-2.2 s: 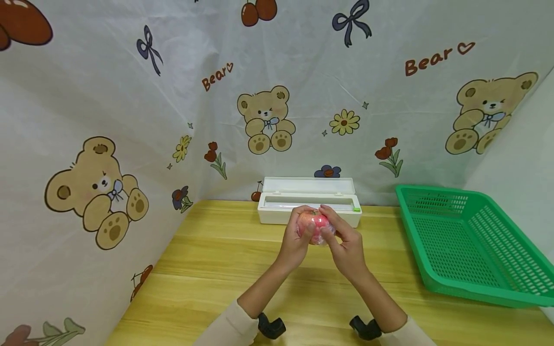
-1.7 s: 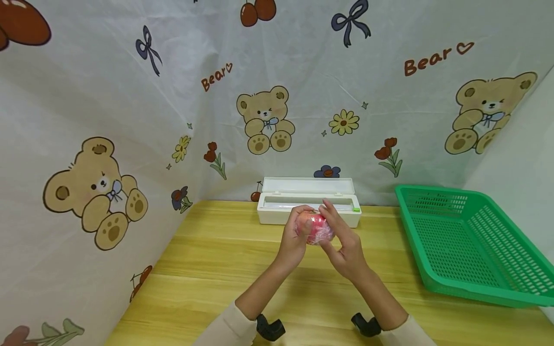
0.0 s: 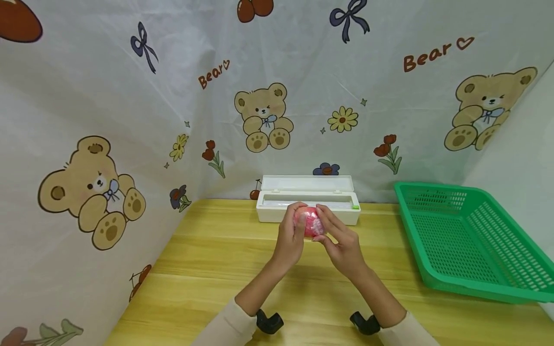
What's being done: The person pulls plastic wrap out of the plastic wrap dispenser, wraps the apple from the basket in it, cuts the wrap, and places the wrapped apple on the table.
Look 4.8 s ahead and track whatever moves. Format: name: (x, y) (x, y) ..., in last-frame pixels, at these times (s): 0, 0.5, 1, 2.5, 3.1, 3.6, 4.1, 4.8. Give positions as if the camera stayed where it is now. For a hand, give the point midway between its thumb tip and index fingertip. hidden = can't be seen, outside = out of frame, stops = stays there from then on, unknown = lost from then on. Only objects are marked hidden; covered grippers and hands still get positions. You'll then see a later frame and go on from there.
red apple in plastic wrap: (309, 222) (311, 223) (312, 226) (313, 230) (317, 231) (315, 231) (316, 224) (316, 225)

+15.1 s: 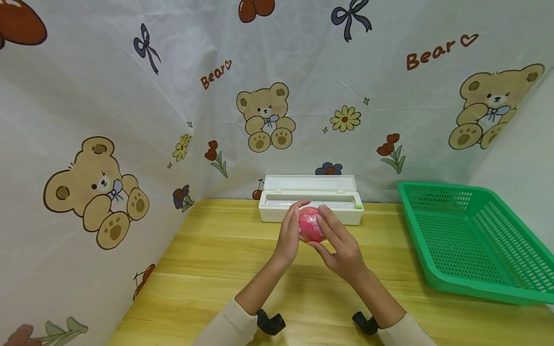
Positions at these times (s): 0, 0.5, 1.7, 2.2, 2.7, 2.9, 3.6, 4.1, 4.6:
red apple in plastic wrap: (312, 225) (309, 227) (305, 235) (308, 237) (316, 224) (316, 223) stops
left hand: (307, 205) (308, 212) (302, 224) (302, 223) (313, 210) (311, 212) (312, 208) stops
right hand: (319, 232) (319, 233) (313, 239) (312, 243) (319, 233) (331, 216) (328, 215) (323, 217) (326, 221)

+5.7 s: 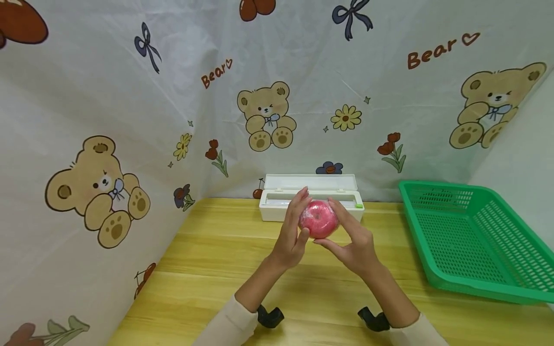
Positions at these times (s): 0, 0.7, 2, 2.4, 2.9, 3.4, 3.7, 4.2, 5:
left hand: (317, 213) (311, 213) (316, 219) (316, 220) (306, 207) (312, 211) (310, 207) (306, 202) (308, 203)

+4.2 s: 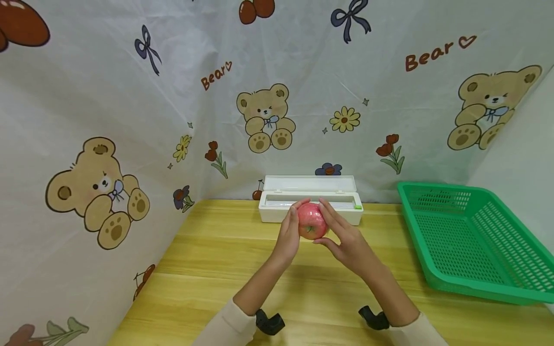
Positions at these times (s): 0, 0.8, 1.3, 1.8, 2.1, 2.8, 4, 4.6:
red apple in plastic wrap: (313, 220) (313, 217) (315, 219) (318, 220) (315, 225) (312, 229) (312, 240) (314, 245)
left hand: (306, 203) (308, 203) (310, 206) (316, 212) (311, 220) (310, 228) (311, 239) (312, 244)
right hand: (323, 226) (328, 220) (330, 223) (331, 224) (328, 227) (324, 229) (321, 242) (323, 246)

